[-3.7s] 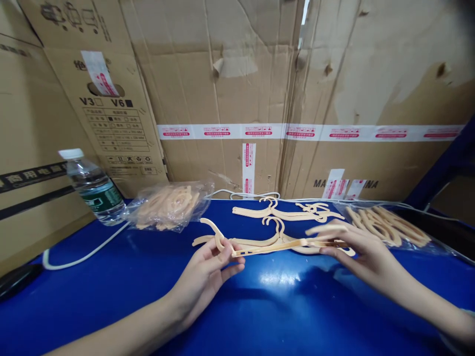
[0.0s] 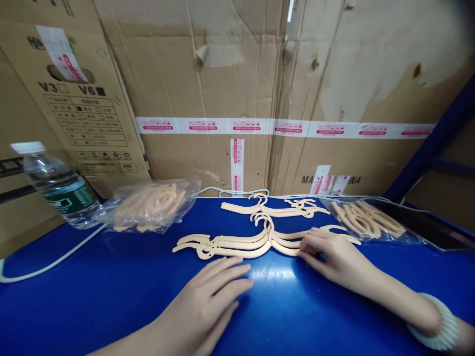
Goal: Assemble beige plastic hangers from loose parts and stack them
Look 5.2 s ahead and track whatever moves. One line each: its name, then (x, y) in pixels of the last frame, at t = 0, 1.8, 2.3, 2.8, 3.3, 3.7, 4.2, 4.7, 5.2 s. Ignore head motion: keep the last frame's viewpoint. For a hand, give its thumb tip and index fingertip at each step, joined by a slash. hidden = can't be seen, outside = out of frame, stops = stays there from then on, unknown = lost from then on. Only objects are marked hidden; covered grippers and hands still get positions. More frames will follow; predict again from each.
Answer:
beige hanger end piece: hidden hidden hidden hidden hidden hidden (297, 204) (299, 198) (245, 280)
left hand: (232, 302)/(256, 288) (241, 298)/(248, 293) (241, 303)/(250, 294) (241, 304)/(251, 298) (243, 310)/(251, 305) (243, 308)/(251, 304) (244, 307)/(251, 303) (243, 298)/(249, 297) (255, 303)/(254, 285)

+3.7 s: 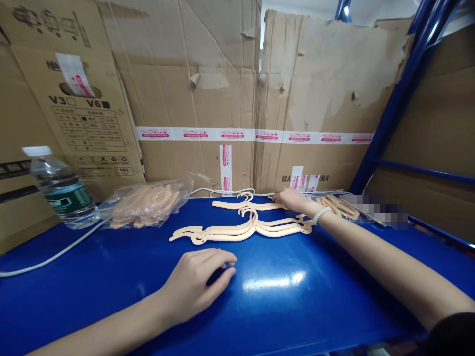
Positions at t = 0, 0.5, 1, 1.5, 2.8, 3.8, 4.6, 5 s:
beige plastic hanger: (247, 205) (247, 205) (247, 205) (247, 205) (253, 190) (265, 214) (263, 212) (261, 221)
beige hanger end piece: hidden (277, 199) (277, 191) (230, 243) (185, 226) (189, 223) (188, 226) (184, 226)
left hand: (230, 268)/(236, 264) (231, 267)/(236, 264) (230, 259)/(235, 260) (237, 253)/(238, 250) (210, 228)/(205, 228) (208, 222)/(201, 229) (209, 228)/(204, 231) (209, 229)/(199, 234)

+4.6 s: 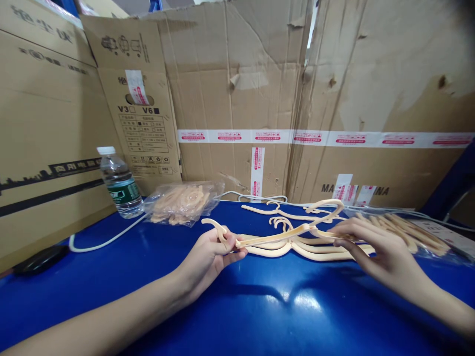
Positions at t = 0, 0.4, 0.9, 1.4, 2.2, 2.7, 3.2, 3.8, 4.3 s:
beige plastic hanger: (308, 227) (306, 240) (302, 214) (288, 240) (292, 250) (289, 243) stops
beige hanger end piece: (220, 231) (217, 231) (209, 228) (210, 266) (216, 245) (221, 236) stops
left hand: (242, 238)/(238, 241) (244, 240)/(233, 244) (239, 228)/(231, 231) (268, 331)/(293, 314) (265, 316)/(274, 274) (267, 308)/(273, 273) (255, 286)/(273, 290) (248, 279)/(265, 298) (250, 275)/(268, 286)
right hand: (340, 240)/(333, 239) (344, 244)/(332, 242) (341, 244)/(331, 236) (330, 256)/(328, 258) (338, 262)/(338, 263) (333, 252)/(332, 254) (327, 271)/(323, 273) (327, 277)/(323, 281) (327, 278)/(323, 281)

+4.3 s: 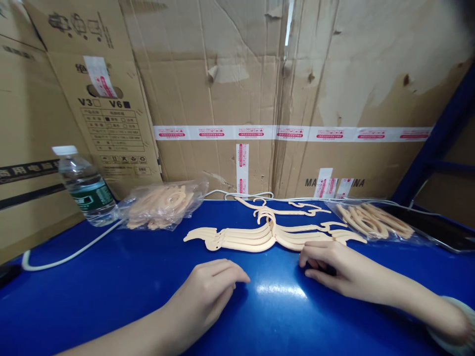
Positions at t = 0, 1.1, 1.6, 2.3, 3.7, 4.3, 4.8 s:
beige hanger end piece: (299, 205) (299, 205) (299, 205) (299, 205) (294, 202) (291, 201) (257, 262)
left hand: (233, 277)/(251, 286) (225, 287)/(231, 310) (226, 273)/(240, 294) (226, 275)/(246, 292) (229, 286)/(249, 299) (227, 278)/(250, 284) (261, 284)/(262, 275)
right hand: (310, 271)/(306, 275) (310, 270)/(306, 275) (310, 271)/(305, 275) (309, 270)/(306, 276) (290, 203)/(291, 198) (289, 202)/(290, 200) (275, 284)/(271, 293)

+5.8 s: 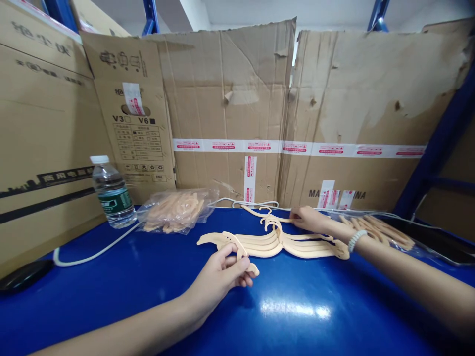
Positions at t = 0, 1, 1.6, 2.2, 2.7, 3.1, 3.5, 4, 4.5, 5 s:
beige plastic hanger: (281, 241) (281, 241) (281, 241) (281, 241) (281, 241) (281, 241) (281, 241) (281, 241) (278, 235) (270, 221)
beige plastic hanger: (281, 246) (281, 246) (281, 246) (281, 246) (281, 246) (281, 246) (281, 246) (281, 246) (279, 239) (271, 224)
beige plastic hanger: (270, 216) (298, 220) (304, 241) (295, 246) (290, 226) (294, 210) (289, 244) (286, 250) (279, 242) (271, 227)
beige hanger end piece: (215, 241) (215, 241) (215, 241) (215, 241) (215, 241) (215, 241) (215, 241) (215, 241) (216, 236) (217, 222)
beige hanger end piece: (240, 251) (225, 227) (229, 232) (220, 233) (215, 232) (225, 225) (224, 235) (223, 247) (212, 245) (213, 228)
stack of beige plastic hangers: (279, 234) (279, 234) (279, 234) (279, 234) (279, 234) (279, 234) (279, 234) (279, 234) (277, 229) (270, 216)
left hand: (256, 257)/(246, 262) (241, 234)/(237, 242) (246, 239)/(240, 247) (242, 241)/(228, 248) (241, 236)/(230, 244) (261, 288)/(272, 289) (257, 307)/(274, 271) (256, 300)/(267, 263) (257, 250)/(255, 231) (253, 232)/(250, 218)
right hand: (287, 221)/(289, 218) (326, 239)/(321, 236) (330, 241)/(326, 241) (325, 248)/(320, 250) (321, 248)/(315, 244) (323, 239)/(323, 237) (325, 256)/(329, 258) (326, 257)/(312, 250) (296, 250)/(294, 229) (284, 232)/(285, 217)

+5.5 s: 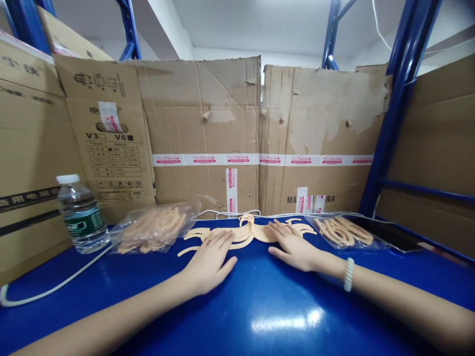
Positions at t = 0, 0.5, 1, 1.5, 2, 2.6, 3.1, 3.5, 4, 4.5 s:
beige hanger end piece: (191, 249) (203, 234) stops
left hand: (235, 257)/(236, 236) (230, 273)/(234, 249) (229, 274)/(235, 250) (230, 278)/(236, 252) (229, 273)/(235, 252) (215, 267)/(238, 267) (211, 272)/(236, 267) (212, 272)/(235, 267) (220, 269)/(231, 269) (214, 270)/(226, 271)
right hand: (268, 251)/(267, 228) (280, 252)/(274, 240) (285, 253)/(279, 246) (285, 251)/(281, 241) (284, 253)/(280, 244) (285, 255)/(280, 254) (284, 255)/(280, 254) (286, 260)/(280, 253) (288, 266)/(279, 252) (290, 268)/(279, 252)

